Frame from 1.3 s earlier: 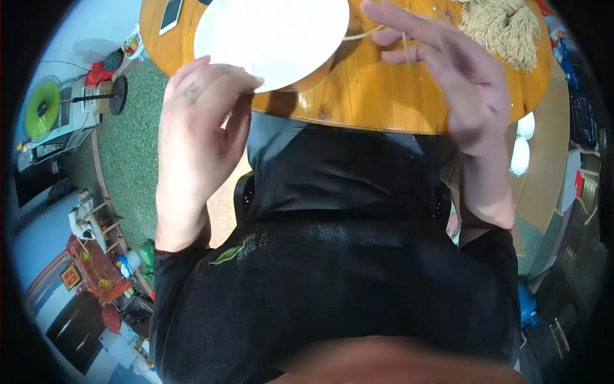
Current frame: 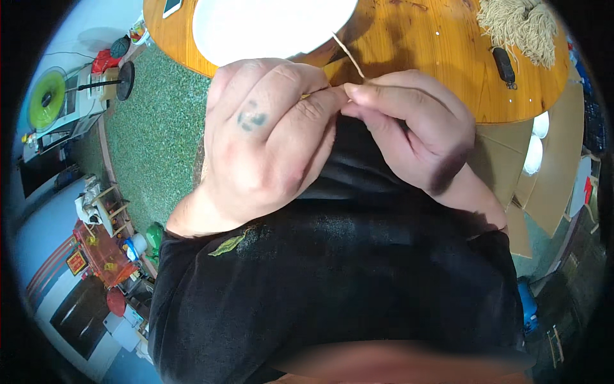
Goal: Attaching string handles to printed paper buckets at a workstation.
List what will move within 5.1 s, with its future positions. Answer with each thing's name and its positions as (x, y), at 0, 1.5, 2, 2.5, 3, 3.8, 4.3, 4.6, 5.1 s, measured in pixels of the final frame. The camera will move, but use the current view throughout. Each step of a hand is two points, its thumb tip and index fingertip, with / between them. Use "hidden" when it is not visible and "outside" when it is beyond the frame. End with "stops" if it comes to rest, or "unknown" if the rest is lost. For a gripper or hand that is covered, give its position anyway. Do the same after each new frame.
orange printed paper bucket: (273, 24) (311, 30) (303, 31) (306, 34) (289, 33) (301, 30) (307, 38) (315, 46) (312, 43)
beige string handle: (357, 67) (338, 28) (335, 31) (335, 33) (333, 16) (324, 21) (318, 25) (324, 39) (324, 31)
left hand: (312, 109)/(337, 91) (291, 49)/(315, 41) (295, 54)/(308, 45) (286, 56)/(296, 53) (310, 23)/(319, 21) (289, 28)/(297, 19) (295, 33)/(307, 10) (319, 41)/(329, 17) (301, 30)/(308, 12)
right hand: (352, 109)/(352, 87) (325, 55)/(334, 52) (316, 60)/(335, 61) (313, 66)/(330, 68) (343, 54)/(343, 46) (333, 38)/(350, 15) (335, 48)/(342, 18) (343, 50)/(334, 33) (361, 72)/(360, 52)

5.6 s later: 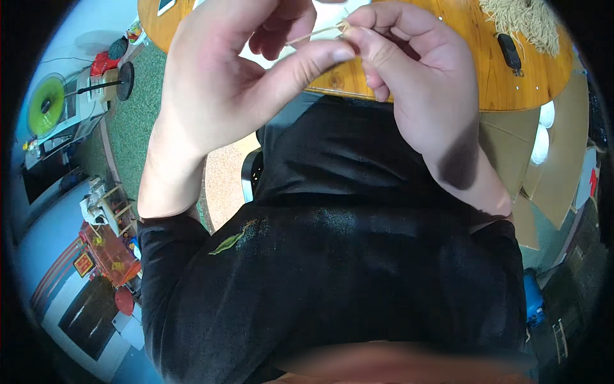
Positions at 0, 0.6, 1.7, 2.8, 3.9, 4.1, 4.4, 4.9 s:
orange printed paper bucket: (312, 27) (321, 37) (326, 36) (330, 38) (340, 35) (339, 36) (336, 43) (341, 38)
beige string handle: (336, 28) (339, 18) (333, 32) (339, 33) (345, 47) (344, 46) (352, 58) (352, 58)
left hand: (348, 37)/(326, 6) (333, 31)/(322, 25) (321, 24)/(314, 28) (335, 34)/(322, 43) (339, 46)/(324, 55) (338, 49)/(325, 56) (337, 38)/(324, 47) (334, 26)/(316, 31)
right hand: (363, 35)/(355, 32) (356, 25)/(345, 23) (366, 38)/(373, 27) (363, 23)/(378, 7) (360, 66)/(365, 48) (365, 59)/(372, 48) (369, 64)/(383, 62) (370, 90)/(375, 80)

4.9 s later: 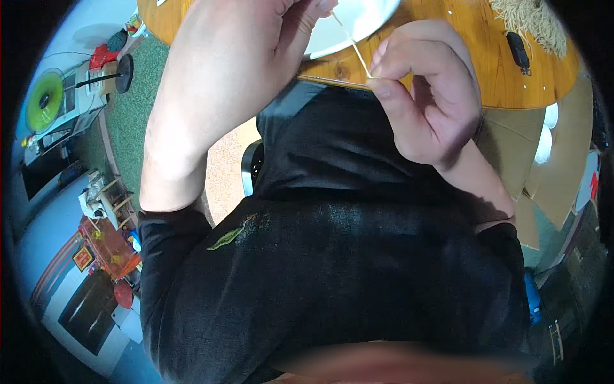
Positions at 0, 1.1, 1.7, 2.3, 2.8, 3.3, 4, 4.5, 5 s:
beige string handle: (353, 44) (346, 23) (367, 28) (372, 35) (405, 24) (400, 30) (398, 33) (394, 37) (402, 29)
left hand: (332, 8)/(311, 13) (334, 18)/(315, 16) (339, 30)/(326, 11) (376, 32)/(379, 8) (368, 22)/outside (387, 36)/(379, 28) (378, 35)/(371, 33) (379, 35)/(380, 32) (393, 42)/(382, 31)
right hand: (374, 81)/(380, 71) (386, 47)/(376, 38) (386, 21)/(382, 19) (407, 35)/(391, 31) (400, 28)/(398, 26) (401, 13)/(397, 19) (411, 19)/(395, 17) (404, 39)/(397, 30) (415, 45)/(419, 38)

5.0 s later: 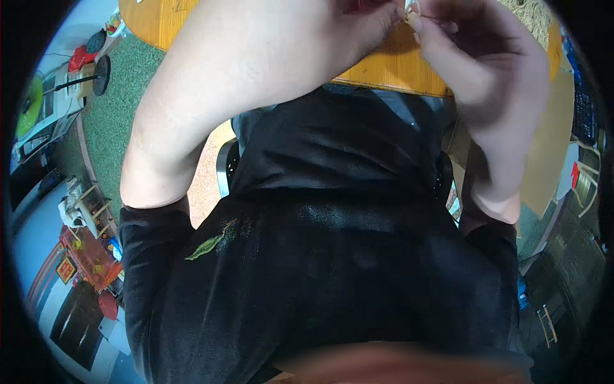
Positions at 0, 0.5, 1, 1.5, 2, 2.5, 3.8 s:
orange printed paper bucket: hidden (375, 10) (365, 11) (367, 16) (370, 26) (366, 33) (388, 9)
beige string handle: (412, 10) (408, 14) (408, 21) (408, 26) (407, 20) (403, 12) (408, 12)
left hand: (403, 23)/(390, 9) (380, 32)/(373, 15) (375, 34)/(384, 17) (366, 36)/(367, 24) (389, 17)/(381, 15) (364, 11)/(369, 13) (389, 26)/(386, 26)
right hand: (422, 30)/(429, 24) (413, 29)/(422, 20) (409, 32)/(419, 45) (409, 42)/(428, 46) (409, 38)/(446, 32) (408, 33)/(444, 27) (416, 27)/(459, 15)

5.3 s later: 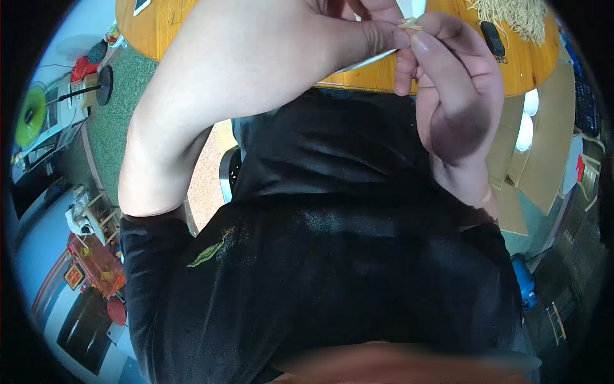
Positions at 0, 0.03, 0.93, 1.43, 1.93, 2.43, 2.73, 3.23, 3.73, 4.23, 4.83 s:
orange printed paper bucket: (374, 43) (375, 43) (373, 35) (373, 35) (373, 35) (373, 35) (373, 35) (373, 35) (373, 35) (365, 30) (377, 34)
beige string handle: (410, 25) (410, 25) (400, 10) (433, 7) (449, 16) (426, 14) (434, 10) (411, 7) (417, 10) (424, 6) (443, 12)
left hand: (396, 44)/(388, 40) (393, 42)/(386, 40) (395, 7)/(399, 8) (424, 24)/(427, 21) (451, 13)/(441, 13) (399, 22)/(414, 9) (410, 22)/(420, 14) (378, 6)/outside (390, 9)/(397, 3) (405, 11)/outside (418, 6)/outside
right hand: (427, 43)/(410, 22) (430, 44)/(410, 22) (442, 33)/(427, 13) (434, 14)/(426, 12) (432, 20)/(417, 18) (430, 17)/(414, 13) (425, 12)/(410, 8) (421, 3)/(412, 5) (459, 21)/(452, 24) (439, 7)/(429, 4) (480, 33)/(472, 25)

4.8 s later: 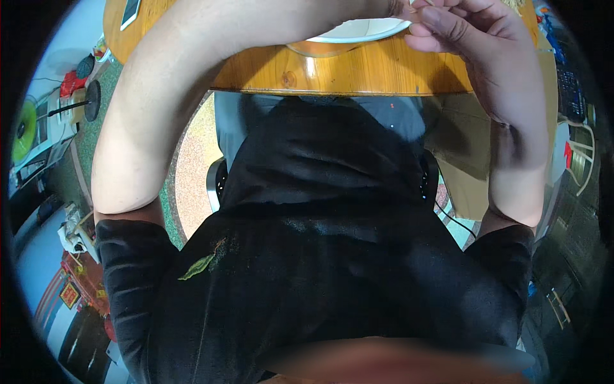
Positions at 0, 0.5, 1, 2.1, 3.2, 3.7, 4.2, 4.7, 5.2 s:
orange printed paper bucket: (355, 29) (353, 29) (357, 31) (366, 30) outside outside outside hidden hidden
beige string handle: (420, 3) (417, 6) (408, 5) (414, 13) (406, 21) (433, 31) outside hidden hidden
left hand: outside (395, 1)/outside (400, 5)/outside (394, 4)/outside (379, 24)/(385, 21) (407, 71)/(388, 36) outside unknown
right hand: (458, 20)/(450, 13) (424, 22)/(423, 15) (432, 23)/(433, 14) (406, 24)/(416, 23) (433, 18)/(440, 15) (459, 20)/outside (514, 56)/outside unknown

